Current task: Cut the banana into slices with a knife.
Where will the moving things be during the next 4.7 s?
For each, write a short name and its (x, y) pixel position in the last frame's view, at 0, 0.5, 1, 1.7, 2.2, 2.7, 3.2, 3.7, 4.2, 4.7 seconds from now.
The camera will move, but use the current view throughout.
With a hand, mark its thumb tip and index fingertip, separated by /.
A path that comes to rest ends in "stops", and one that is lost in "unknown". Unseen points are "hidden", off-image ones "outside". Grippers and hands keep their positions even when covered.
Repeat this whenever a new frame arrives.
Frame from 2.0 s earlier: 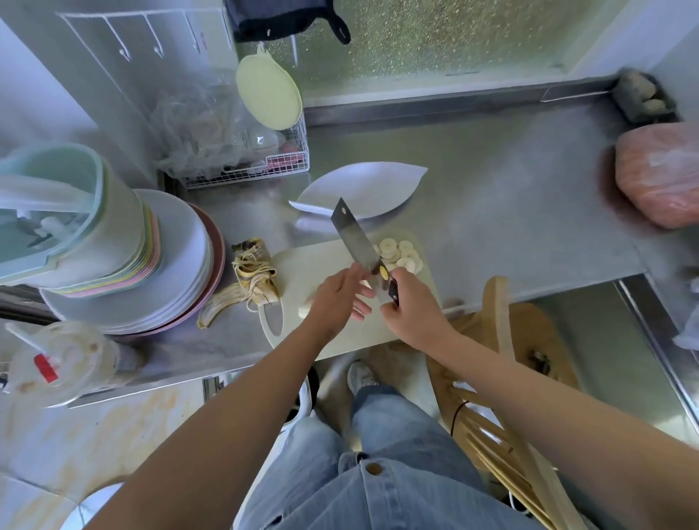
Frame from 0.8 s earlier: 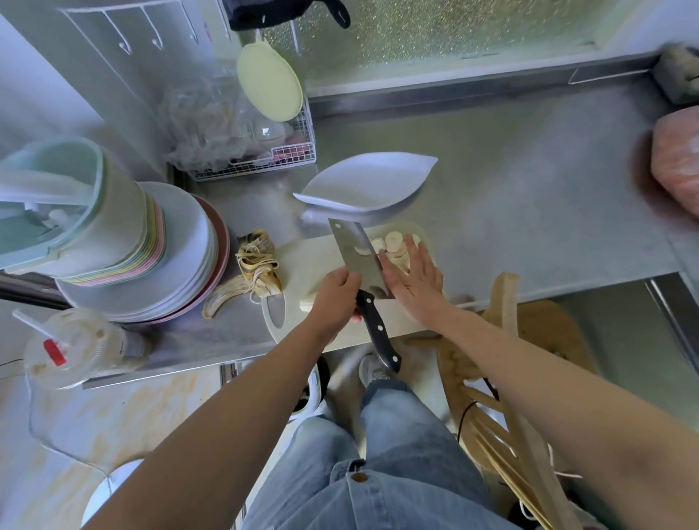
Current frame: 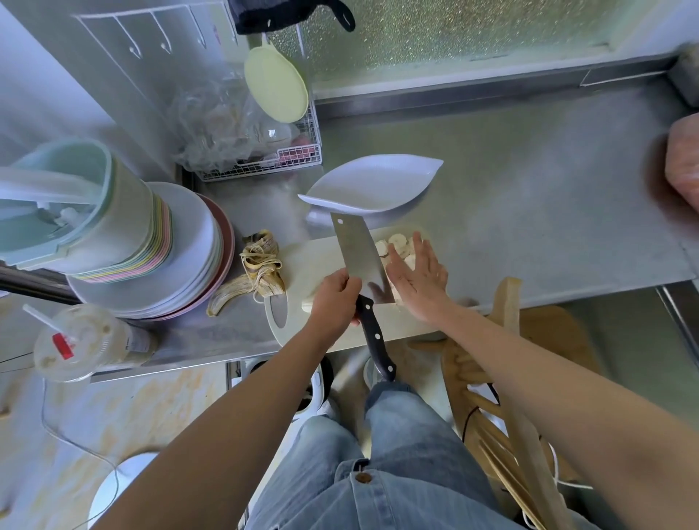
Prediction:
black-handled cleaver knife: (368, 284) (359, 277) (354, 256) (350, 290) (360, 276) (364, 276) (365, 279) (358, 278) (363, 274) (362, 280)
peeled banana: (310, 303) (310, 303) (310, 303) (328, 301) (341, 295) (346, 294) stops
left hand: (353, 284)/(364, 291) (349, 280)/(360, 289) (358, 265)/(363, 270) (330, 305)/(323, 286) (345, 307)/(344, 284) (339, 300)/(345, 298) stops
right hand: (388, 265)/(386, 243) (375, 273)/(365, 261) (369, 292)/(363, 256) (376, 306)/(386, 315) (376, 295)/(388, 304) (383, 290)/(395, 299) (385, 294)/(397, 305) (374, 295)/(386, 308) (381, 290)/(395, 302) (378, 300)/(390, 312)

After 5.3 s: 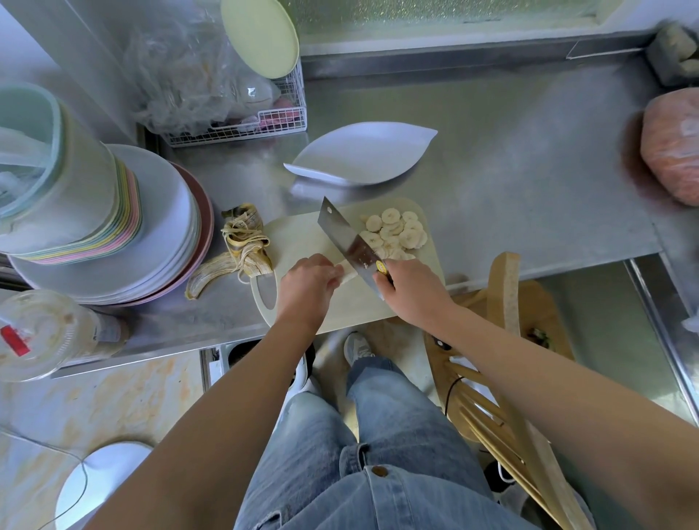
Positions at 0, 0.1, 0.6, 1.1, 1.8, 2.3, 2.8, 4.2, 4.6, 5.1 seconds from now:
black-handled cleaver knife: (359, 255) (359, 256) (355, 254) (357, 253) (357, 252) (356, 258) (358, 248) (353, 254) (345, 256) (352, 249)
right hand: (378, 269)/(393, 282) (379, 270)/(392, 283) (371, 274)/(381, 286) (374, 270)/(386, 282) (372, 270)/(385, 283) (373, 278)/(386, 290) (374, 266)/(389, 282) (369, 271)/(382, 287) (362, 274)/(372, 287) (368, 268)/(382, 284)

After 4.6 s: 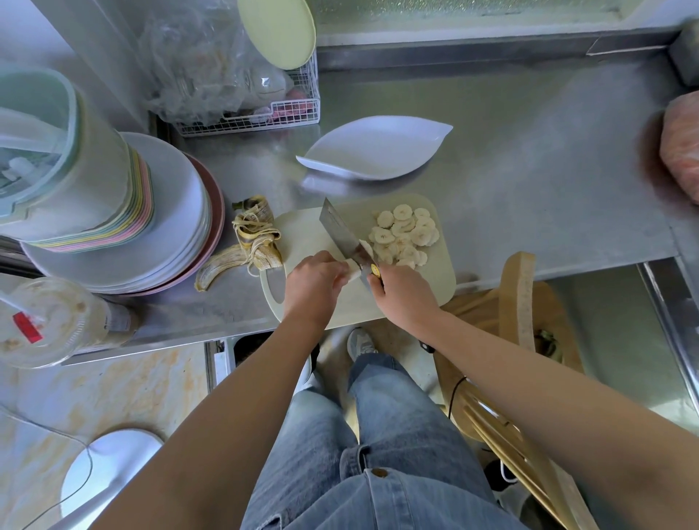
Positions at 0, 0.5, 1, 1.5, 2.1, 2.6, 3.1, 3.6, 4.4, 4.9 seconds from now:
peeled banana: (349, 269) (350, 269) (350, 271) (347, 270) (346, 270) (347, 269) (345, 270) (346, 270) (343, 272) (336, 277)
left hand: (343, 276)/(346, 271) (343, 275)/(346, 273) (343, 276)/(347, 272) (340, 278)/(341, 270) (340, 276)/(341, 273) (341, 276)/(340, 275) (340, 277)/(341, 276) (340, 277)/(340, 277) (340, 278)/(339, 279) (335, 282)/(332, 272)
right hand: (373, 271)/(383, 284) (379, 265)/(393, 281) (376, 272)/(387, 287) (378, 263)/(392, 279) (370, 271)/(380, 285) (376, 265)/(390, 281) (369, 270)/(380, 284) (372, 266)/(384, 280) (360, 272)/(369, 280) (370, 269)/(380, 282)

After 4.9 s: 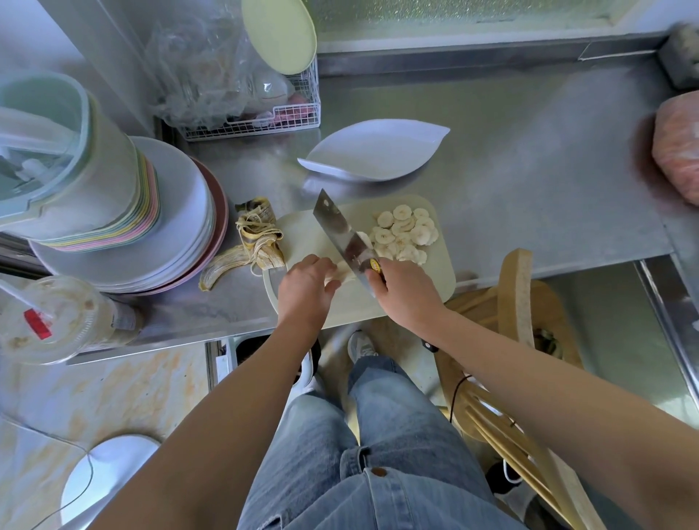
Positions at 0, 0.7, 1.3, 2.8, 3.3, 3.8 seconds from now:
black-handled cleaver knife: (355, 251) (344, 255) (351, 249) (356, 247) (351, 255) (340, 256)
right hand: (371, 266)/(381, 279) (359, 270)/(368, 278) (367, 267)/(377, 280) (371, 264)/(386, 281) (369, 270)/(381, 283) (356, 272)/(366, 281)

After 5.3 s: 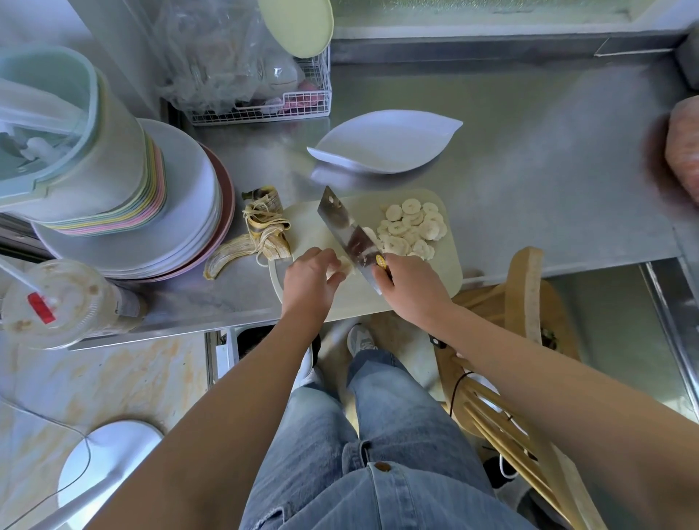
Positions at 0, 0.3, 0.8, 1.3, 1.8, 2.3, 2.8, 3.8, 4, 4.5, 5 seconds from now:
black-handled cleaver knife: (359, 246) (357, 249) (348, 253) (353, 249) (346, 250) (352, 245) (345, 250) (344, 250) (341, 250) (346, 246) (340, 251)
right hand: (377, 263)/(389, 276) (375, 265)/(388, 279) (364, 271)/(373, 279) (370, 264)/(381, 276) (360, 266)/(370, 276) (368, 263)/(379, 275) (358, 266)/(369, 277) (358, 267)/(369, 275) (356, 269)/(365, 276) (362, 264)/(375, 277) (354, 269)/(364, 278)

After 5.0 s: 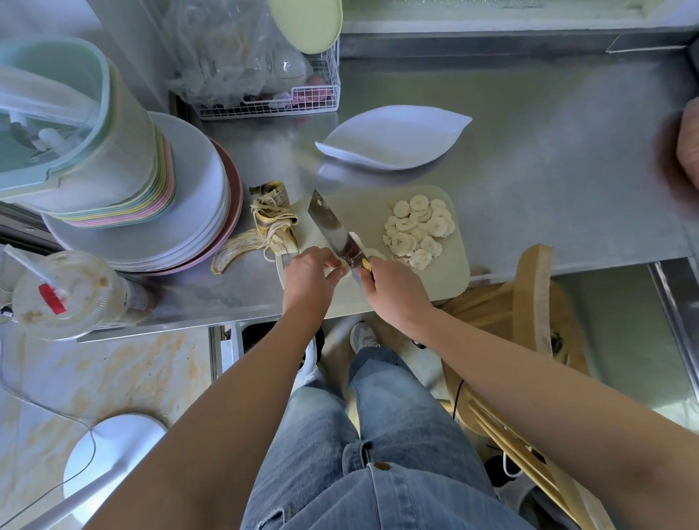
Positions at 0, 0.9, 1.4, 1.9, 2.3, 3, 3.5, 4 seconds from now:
black-handled cleaver knife: (347, 247) (349, 246) (343, 250) (385, 237) (383, 242) (371, 237) (370, 241) (362, 242)
peeled banana: (339, 269) (335, 270) (336, 270) (337, 271) (343, 264) (354, 258) stops
left hand: (343, 268)/(337, 268) (338, 270)/(335, 270) (338, 270)/(336, 269) (341, 277)/(336, 268) (346, 269)/(341, 256) (358, 260)/(355, 255) stops
right hand: (361, 265)/(371, 274) (365, 264)/(376, 276) (358, 268)/(367, 274) (397, 252)/(409, 267) (394, 260)/(407, 274) (386, 254)/(399, 269) (386, 258)/(398, 271) (375, 259)/(383, 272)

